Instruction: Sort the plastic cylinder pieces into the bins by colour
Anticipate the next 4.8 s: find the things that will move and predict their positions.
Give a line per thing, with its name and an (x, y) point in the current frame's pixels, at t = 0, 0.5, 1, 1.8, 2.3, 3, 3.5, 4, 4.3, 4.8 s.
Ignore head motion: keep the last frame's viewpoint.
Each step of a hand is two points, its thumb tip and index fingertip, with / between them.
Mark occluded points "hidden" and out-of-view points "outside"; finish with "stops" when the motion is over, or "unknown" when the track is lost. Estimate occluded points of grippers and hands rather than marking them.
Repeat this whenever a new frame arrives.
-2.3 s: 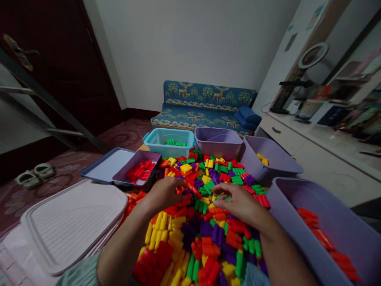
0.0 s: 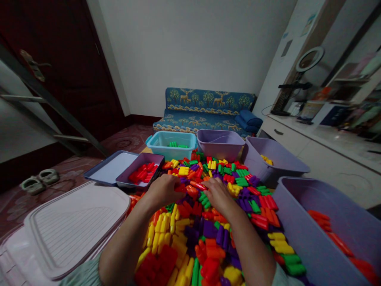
bunch of red cylinder pieces: (181, 188) (185, 181) (186, 178) (176, 174) (179, 176) (181, 179) (189, 179) (189, 178) (186, 178) (181, 176)
left hand: (182, 194)/(179, 194) (187, 171)/(194, 171) (194, 174)/(194, 173) (185, 171)/(183, 173) (188, 172)/(187, 170) (178, 168)/(187, 167) (177, 167)/(194, 166) (177, 167)/(192, 166) (177, 169)/(189, 165) (172, 168)/(182, 165)
right hand: (206, 190)/(201, 185) (212, 173)/(210, 173) (220, 169)/(217, 175) (204, 192)/(193, 182) (206, 195)/(195, 185) (204, 180)/(196, 174) (202, 176)/(203, 170) (199, 178)/(198, 167) (196, 182)/(195, 165) (201, 176)/(203, 167)

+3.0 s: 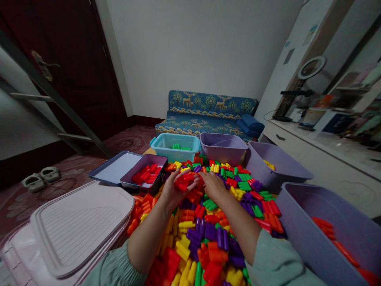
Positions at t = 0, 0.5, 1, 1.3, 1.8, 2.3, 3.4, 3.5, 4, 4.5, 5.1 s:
bunch of red cylinder pieces: (184, 181) (193, 182) (192, 181) (190, 180) (185, 179) (165, 169) (155, 170) hidden hidden hidden hidden
left hand: (182, 170)/(190, 170) (181, 169)/(197, 169) (181, 170)/(196, 168) (181, 171)/(192, 167) (175, 171)/(185, 168) (153, 163)/(162, 159) (145, 159)/(147, 156) (158, 160)/(159, 158) (172, 197)/(179, 190) (186, 179)/(190, 173) (191, 180)/(195, 173)
right hand: (206, 183)/(199, 176) (206, 179)/(207, 173) (203, 181)/(201, 169) (200, 184)/(199, 167) (205, 179)/(207, 169) (215, 175)/(214, 173) (225, 169)/(216, 171) (221, 170)/(215, 172) (207, 182)/(206, 180) stops

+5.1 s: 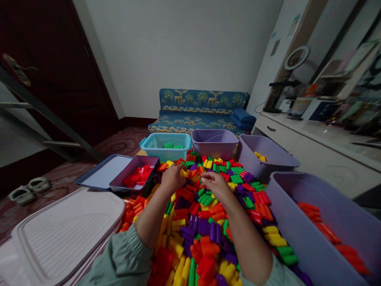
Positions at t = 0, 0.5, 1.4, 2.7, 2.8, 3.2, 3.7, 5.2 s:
bunch of yellow cylinder pieces: (183, 173) (199, 175) (200, 180) (256, 144) hidden hidden hidden hidden
left hand: (184, 178)/(187, 171) (201, 177)/(202, 177) (198, 169)/(203, 167) (234, 130)/(242, 134) (229, 139)/(233, 141) (187, 169)/(190, 162) (172, 169)/(173, 161) (193, 179)/(200, 170)
right hand: (201, 179)/(201, 177) (199, 177)/(199, 171) (202, 176)/(205, 175) (262, 140)/(255, 139) (257, 145)/(251, 145) (227, 167)/(227, 166) (221, 169)/(220, 169) (212, 174)/(213, 173)

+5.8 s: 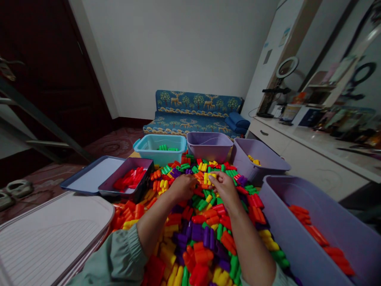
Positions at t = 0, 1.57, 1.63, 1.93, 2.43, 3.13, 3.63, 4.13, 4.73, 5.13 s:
bunch of yellow cylinder pieces: (208, 180) (257, 153) (264, 150) hidden hidden hidden hidden hidden hidden hidden
bunch of green cylinder pieces: hidden hidden hidden hidden hidden hidden (212, 184) (211, 184) (205, 172) (205, 174)
left hand: (194, 191)/(201, 187) (222, 149)/(228, 149) (219, 149)/(224, 149) (195, 169)/(195, 165) (188, 181)/(192, 175) (189, 180)/(194, 175) (199, 205)/(208, 191) (198, 191)/(199, 183) (195, 181)/(194, 173) (192, 180)/(192, 167)
right hand: (209, 176)/(209, 175) (258, 146)/(252, 147) (269, 142)/(259, 141) (228, 164)/(226, 165) (200, 191)/(199, 176) (195, 215)/(196, 193) (210, 187)/(211, 189) (208, 186)/(211, 189) (205, 173)/(206, 171) (207, 175)/(208, 176)

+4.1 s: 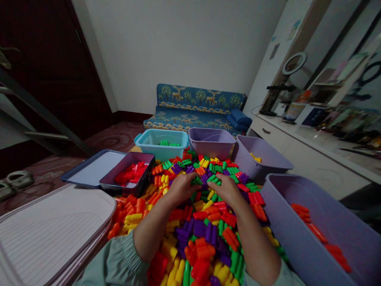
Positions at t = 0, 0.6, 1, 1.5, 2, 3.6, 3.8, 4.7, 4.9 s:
bunch of green cylinder pieces: (213, 180) (206, 169) (207, 170) (199, 171) (197, 172) (195, 168) (192, 167) hidden hidden
left hand: (199, 187)/(201, 179) (197, 177)/(196, 169) (194, 176)/(194, 163) (193, 169)/(195, 162) (198, 174)/(196, 170) (197, 171)/(195, 165) (195, 168)/(193, 163) (176, 132)/(176, 132) (192, 158)/(194, 155)
right hand: (209, 182)/(213, 186) (207, 169)/(208, 167) (208, 172)/(209, 172) (202, 169)/(199, 169) (201, 169)/(198, 170) (196, 172)/(198, 164) (192, 172)/(194, 162) (172, 129)/(167, 137) (186, 156)/(181, 162)

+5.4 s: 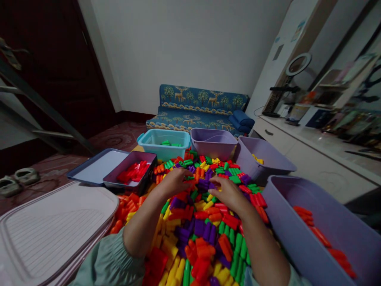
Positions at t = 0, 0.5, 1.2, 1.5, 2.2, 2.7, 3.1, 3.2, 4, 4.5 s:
left hand: (192, 185)/(195, 177) (194, 193)/(200, 182) (203, 243)/(217, 212) (199, 217)/(208, 198) (193, 190)/(200, 185) (194, 193)/(199, 188) (195, 186)/(200, 181) (197, 181)/(200, 176) (199, 171)/(197, 175) (195, 167)/(196, 170)
right hand: (210, 190)/(208, 180) (207, 195)/(202, 180) (206, 196)/(204, 184) (207, 191)/(204, 181) (205, 197)/(199, 183) (205, 197)/(197, 184) (200, 188)/(198, 177) (201, 182)/(201, 175) (212, 171)/(212, 171) (205, 174)/(206, 176)

